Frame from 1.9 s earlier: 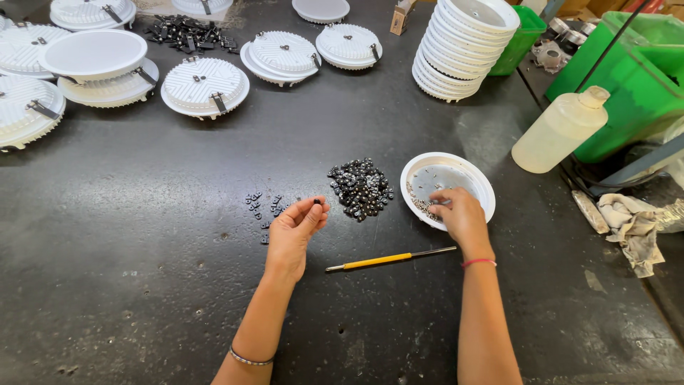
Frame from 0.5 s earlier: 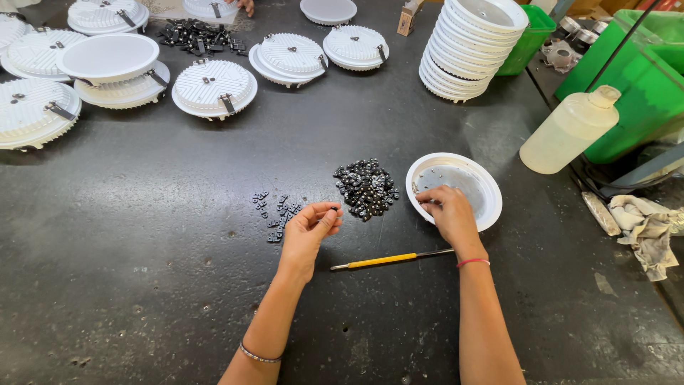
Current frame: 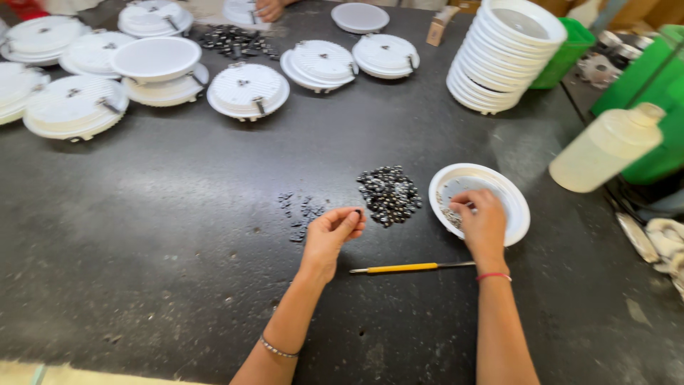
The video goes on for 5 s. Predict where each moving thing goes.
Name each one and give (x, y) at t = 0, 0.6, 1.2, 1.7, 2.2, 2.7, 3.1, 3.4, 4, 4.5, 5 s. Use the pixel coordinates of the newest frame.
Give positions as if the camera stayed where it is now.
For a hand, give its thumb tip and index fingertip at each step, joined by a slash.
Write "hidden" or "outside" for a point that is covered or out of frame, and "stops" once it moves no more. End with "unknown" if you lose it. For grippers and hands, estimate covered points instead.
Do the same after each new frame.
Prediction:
yellow-handled screwdriver: (417, 267) (417, 267) (417, 267) (417, 267) (417, 267) (414, 265) (421, 242) (426, 240) (431, 241) stops
small black connector: (358, 213) (373, 217) (372, 217) (375, 218) (361, 208) (317, 192) (341, 204) (355, 215) stops
left hand: (355, 215)/(360, 210) (364, 219)/(367, 217) (369, 222)/(369, 220) (373, 225)/(373, 222) (356, 211)/(356, 208) (315, 191)/(314, 185) (339, 205)/(342, 197) (352, 217)/(357, 211) (356, 221)/(359, 215) stops
right hand: (454, 205)/(457, 202) (379, 219)/(381, 215) (377, 221)/(379, 213) (379, 220)/(379, 218) (371, 230)/(370, 226) (387, 273)/(389, 262) (395, 238)/(399, 231) (398, 236)/(399, 224) (399, 235)/(400, 228) stops

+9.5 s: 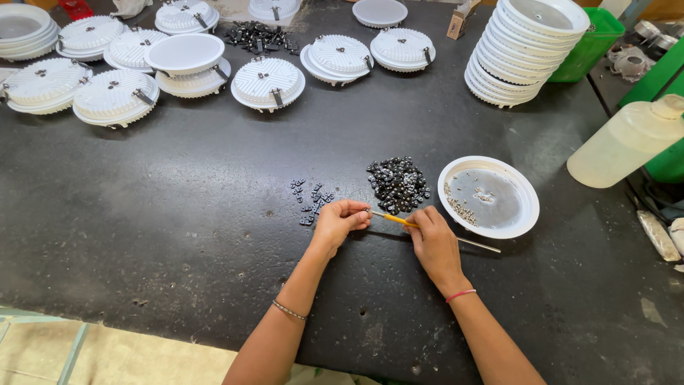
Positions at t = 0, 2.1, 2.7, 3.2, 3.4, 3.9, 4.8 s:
yellow-handled screwdriver: (432, 230) (422, 274) stops
right hand: (406, 227)/(412, 222) (404, 236)/(400, 230) (403, 181)/(398, 172) (389, 198)/(386, 193) (381, 206)/(378, 202) (345, 199)/(336, 182) (348, 195)/(345, 190)

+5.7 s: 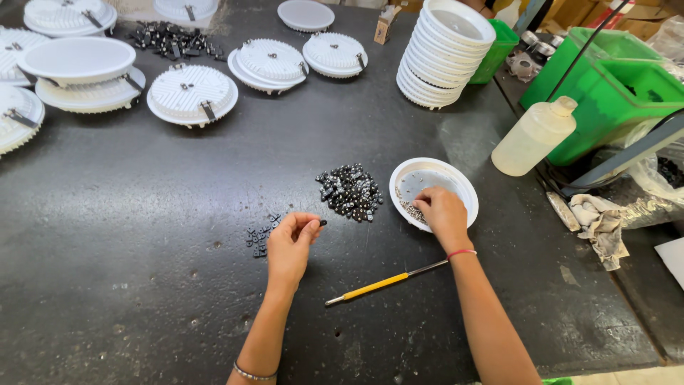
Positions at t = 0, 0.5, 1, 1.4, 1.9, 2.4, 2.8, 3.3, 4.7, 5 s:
small black connector: (323, 222) (331, 223) (344, 227) (348, 231) (352, 235) (349, 237) (345, 233) (321, 215) (339, 223) (346, 228)
left hand: (314, 222)/(317, 220) (324, 228)/(326, 220) (337, 232)/(337, 227) (343, 234)/(342, 231) (345, 239)/(346, 233) (344, 242)/(345, 237) (341, 237)/(341, 231) (315, 221)/(319, 214) (336, 230)/(334, 225) (343, 233)/(341, 230)
right hand: (415, 203)/(418, 203) (378, 214)/(380, 211) (358, 235)/(356, 227) (357, 233)/(357, 226) (359, 235)/(354, 228) (357, 238)/(353, 235) (351, 238)/(349, 228) (438, 193)/(438, 190) (354, 229)/(354, 225) (352, 231)/(354, 227)

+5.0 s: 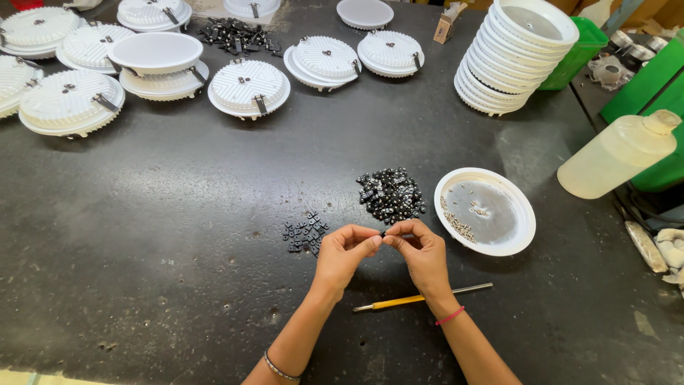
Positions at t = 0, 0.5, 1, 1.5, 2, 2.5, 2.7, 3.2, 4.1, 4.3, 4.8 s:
small black connector: (382, 234) (388, 236) (395, 237) (395, 236) hidden hidden hidden hidden hidden hidden hidden
small black connector: hidden hidden hidden hidden hidden hidden hidden hidden (360, 223) (372, 225) (373, 227)
left hand: (378, 239)/(377, 236) (383, 239)/(383, 235) (388, 242)/(387, 238) (389, 241)/(388, 237) (323, 218)/(313, 202) (318, 222)/(314, 216) (325, 228)/(314, 217) (320, 226)/(314, 224) (355, 227)/(358, 222) (367, 231)/(368, 223) (368, 233)/(367, 229)
right hand: (387, 238)/(390, 235) (394, 238)/(394, 228) (402, 239)/(400, 231) (403, 237)/(399, 231) (428, 207)/(430, 196) (466, 199)/(468, 197) (468, 216)/(476, 206) (461, 224)/(463, 217) (451, 210)/(457, 209) (413, 223)/(410, 216) (391, 235)/(391, 229)

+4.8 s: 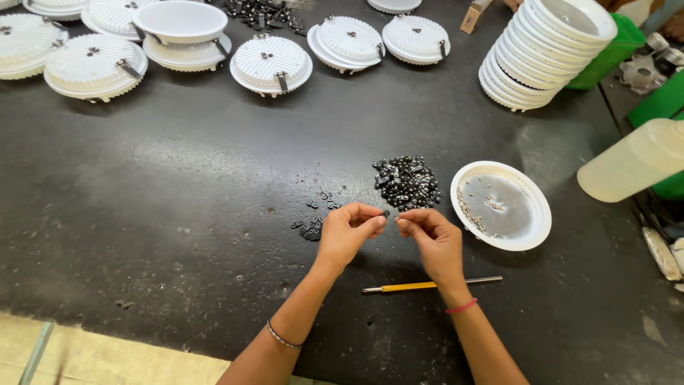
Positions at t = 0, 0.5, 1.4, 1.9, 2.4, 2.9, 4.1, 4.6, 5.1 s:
small black connector: (386, 214) (393, 222) (397, 226) (372, 207) (361, 194) (362, 194) (381, 209) (389, 219) (391, 224)
left hand: (380, 219)/(379, 215) (387, 226)/(386, 222) (392, 231)/(392, 224) (367, 209)/(365, 207) (355, 198)/(360, 192) (358, 196)/(365, 195) (372, 211)/(375, 209) (379, 222)/(383, 217) (385, 225)/(387, 221)
right hand: (403, 223)/(403, 217) (398, 225)/(400, 220) (402, 229)/(399, 223) (452, 202)/(453, 194) (471, 196)/(474, 195) (447, 193)/(445, 187) (392, 224)/(397, 219) (392, 224)/(398, 221) (396, 228)/(398, 221)

